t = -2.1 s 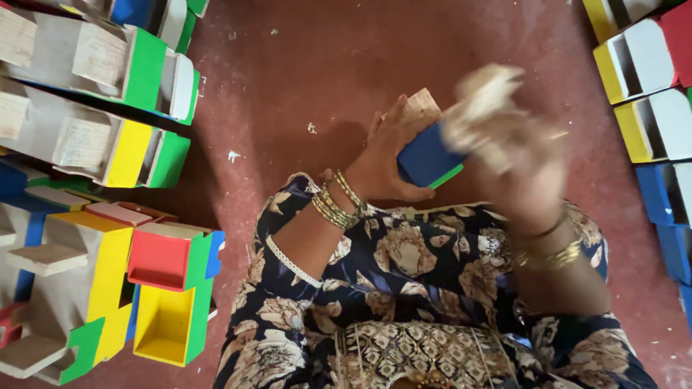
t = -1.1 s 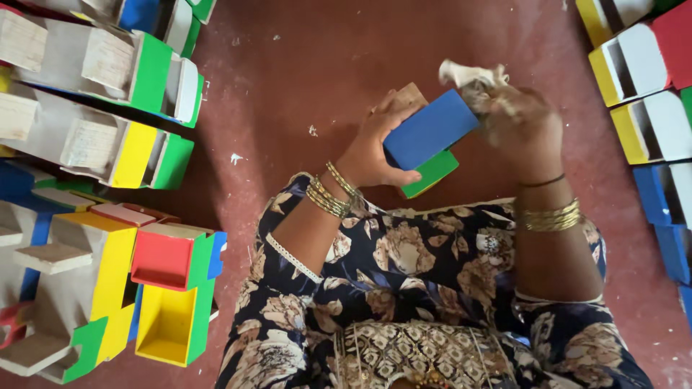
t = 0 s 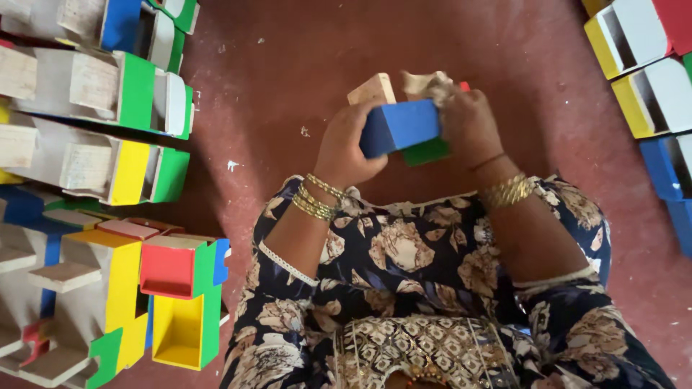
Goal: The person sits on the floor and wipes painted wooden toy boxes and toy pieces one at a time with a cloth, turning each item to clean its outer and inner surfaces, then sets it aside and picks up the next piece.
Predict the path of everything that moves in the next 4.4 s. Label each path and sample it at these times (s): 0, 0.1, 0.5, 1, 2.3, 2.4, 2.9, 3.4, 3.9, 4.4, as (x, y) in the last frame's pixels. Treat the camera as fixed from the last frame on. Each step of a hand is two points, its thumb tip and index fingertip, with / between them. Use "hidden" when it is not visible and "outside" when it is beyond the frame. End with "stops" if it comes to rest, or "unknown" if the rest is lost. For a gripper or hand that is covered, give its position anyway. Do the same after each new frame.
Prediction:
multicolored wooden toy truck: (409, 123) (412, 118) (415, 112) (442, 117) (415, 125) (414, 127) (427, 119) (414, 126) (416, 125) (427, 126)
crumpled beige cloth: (430, 86) (459, 79) (482, 88) (389, 123) (466, 110) (422, 107) (486, 103) (433, 88) (423, 96) (476, 91)
left hand: (384, 150)/(378, 104) (382, 140)/(372, 94) (384, 135)/(376, 89) (408, 155)/(402, 118) (405, 152)/(405, 107) (405, 154)/(403, 110) (403, 139)/(397, 99) (407, 147)/(403, 104) (407, 148)/(401, 106) (408, 148)/(406, 106)
right hand: (448, 113)/(452, 115) (460, 99)/(461, 96) (482, 82)/(491, 82) (402, 138)/(403, 131) (459, 117)/(463, 88) (429, 129)/(427, 109) (483, 88)/(490, 89) (444, 107)/(441, 103) (439, 117)/(432, 107) (486, 90)/(479, 92)

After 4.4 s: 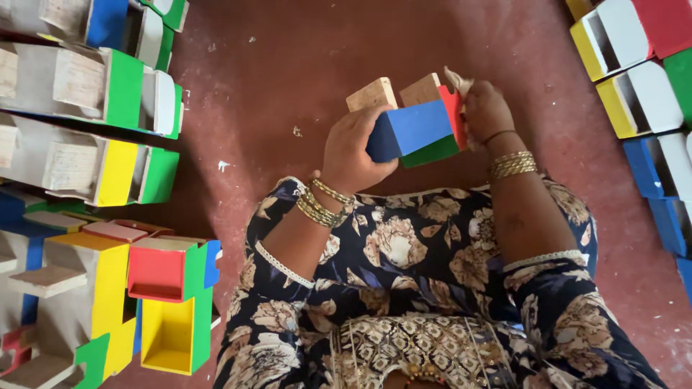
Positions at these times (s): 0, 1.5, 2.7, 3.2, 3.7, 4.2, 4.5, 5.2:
multicolored wooden toy truck: (413, 126) (416, 126) (377, 126) (387, 121) (396, 119) (396, 110) (405, 111) (398, 104)
crumpled beige cloth: (461, 92) (467, 121) (434, 91) (443, 96) (473, 91) (451, 120) (452, 125) (460, 104)
left hand: (394, 149)/(392, 106) (399, 159)/(395, 97) (342, 124)/(321, 85) (362, 120)/(342, 75) (369, 117)/(351, 74) (360, 102)/(342, 62) (371, 105)/(354, 60) (369, 95)/(345, 54)
right hand: (469, 90)/(464, 93) (472, 86)/(476, 90) (429, 125)/(421, 101) (446, 110)/(458, 83) (457, 109)/(457, 95) (446, 132)/(439, 122) (442, 134)/(444, 131) (450, 103)/(457, 102)

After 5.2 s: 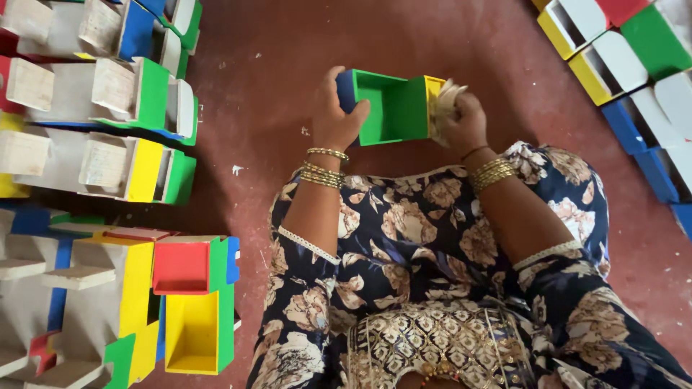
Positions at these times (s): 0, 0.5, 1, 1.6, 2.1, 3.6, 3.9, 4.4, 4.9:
crumpled beige cloth: (447, 106) (438, 102) (433, 114) (436, 136) (434, 136) (439, 101) (436, 116) (451, 78) (438, 122)
left hand: (364, 102)/(339, 67) (357, 118)/(333, 79) (356, 119)/(332, 79) (349, 118)/(329, 80) (347, 119)/(327, 81) (359, 121)/(341, 81) (349, 112)/(327, 77) (356, 119)/(341, 78) (343, 108)/(322, 74)
right hand: (438, 105)/(444, 104) (434, 112)/(431, 91) (434, 121)/(439, 109) (439, 141)/(443, 136) (436, 137)/(434, 137) (438, 119)/(439, 107) (438, 142)/(434, 137) (444, 106)/(448, 98) (434, 141)/(428, 134)

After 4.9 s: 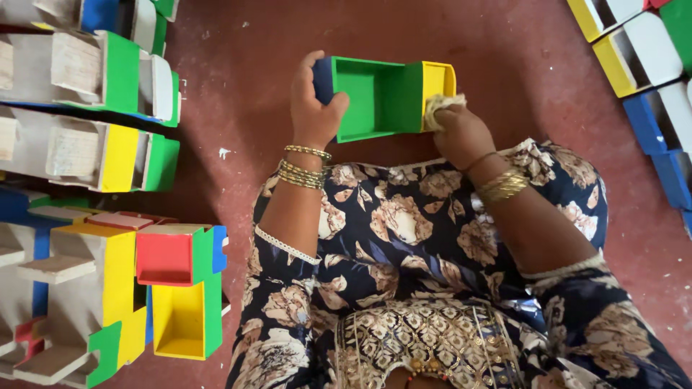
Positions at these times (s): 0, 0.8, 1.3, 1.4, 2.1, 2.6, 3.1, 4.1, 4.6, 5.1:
multicolored wooden toy truck: (383, 97) (393, 103) (392, 99) (387, 93) (402, 109) (407, 103) (423, 98) (405, 108) (384, 108) (387, 103)
crumpled beige cloth: (441, 109) (443, 117) (438, 114) (436, 114) (470, 112) (511, 109) (372, 115) (451, 94) (411, 98) (441, 99)
left hand: (339, 92)/(317, 53) (357, 101)/(340, 52) (365, 92)/(338, 53) (358, 86)/(327, 48) (406, 137)/(381, 95) (399, 122)/(384, 70) (398, 107)/(387, 74) (401, 140)/(378, 85) (371, 140)/(345, 93) (361, 135)/(341, 89)
right hand: (435, 129)/(430, 121) (454, 114)/(442, 108) (442, 114)/(444, 100) (439, 110)/(445, 95) (424, 120)/(425, 97) (552, 119)/(561, 87) (362, 147)/(364, 110) (445, 110)/(444, 87) (409, 112)/(414, 88) (446, 87)/(457, 86)

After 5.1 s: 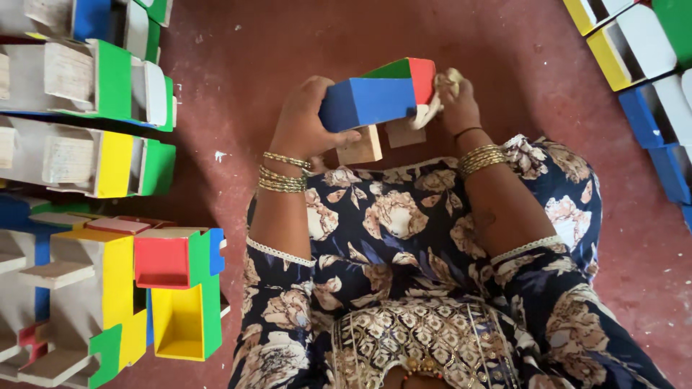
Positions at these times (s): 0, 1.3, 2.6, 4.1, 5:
crumpled beige cloth: (438, 97) (477, 85) (435, 93) (424, 80) (402, 119)
left hand: (356, 135)/(335, 91) (357, 134)/(335, 97) (355, 133)/(327, 90) (364, 143)/(343, 102) (365, 140)/(342, 99)
right hand: (442, 85)/(454, 83) (544, 68)/(501, 47) (442, 78)/(452, 62) (422, 85)/(424, 73) (410, 117)/(399, 102)

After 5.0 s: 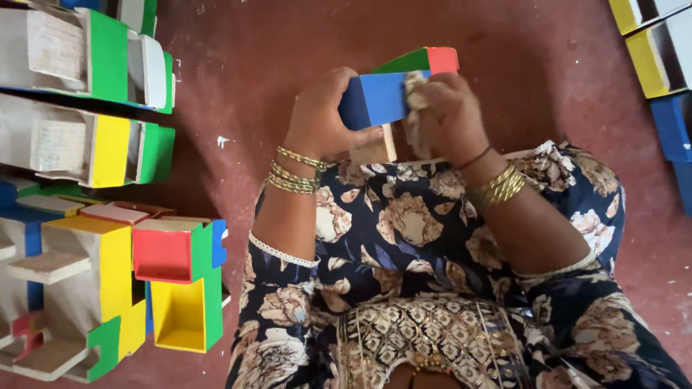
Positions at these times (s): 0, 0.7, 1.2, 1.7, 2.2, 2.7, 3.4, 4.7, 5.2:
multicolored wooden toy truck: (391, 99) (408, 88) (399, 98) (402, 97) (387, 95) (392, 87) (399, 95) (399, 91) (392, 92)
crumpled beige cloth: (417, 108) (383, 112) (455, 96) (458, 89) (430, 88) (425, 94) (443, 85) (470, 84) (396, 91)
left hand: (378, 131)/(356, 85) (386, 127)/(366, 86) (379, 129)/(359, 84) (387, 124)/(365, 80) (390, 122)/(370, 72) (390, 115)/(364, 69) (390, 123)/(369, 80) (389, 117)/(362, 78) (386, 119)/(357, 76)
right hand: (426, 106)/(416, 90) (401, 128)/(385, 109) (460, 81)/(463, 76) (456, 77)/(458, 70) (449, 83)/(442, 60) (439, 91)/(431, 75) (444, 76)/(440, 58) (470, 73)/(472, 57) (396, 83)/(396, 74)

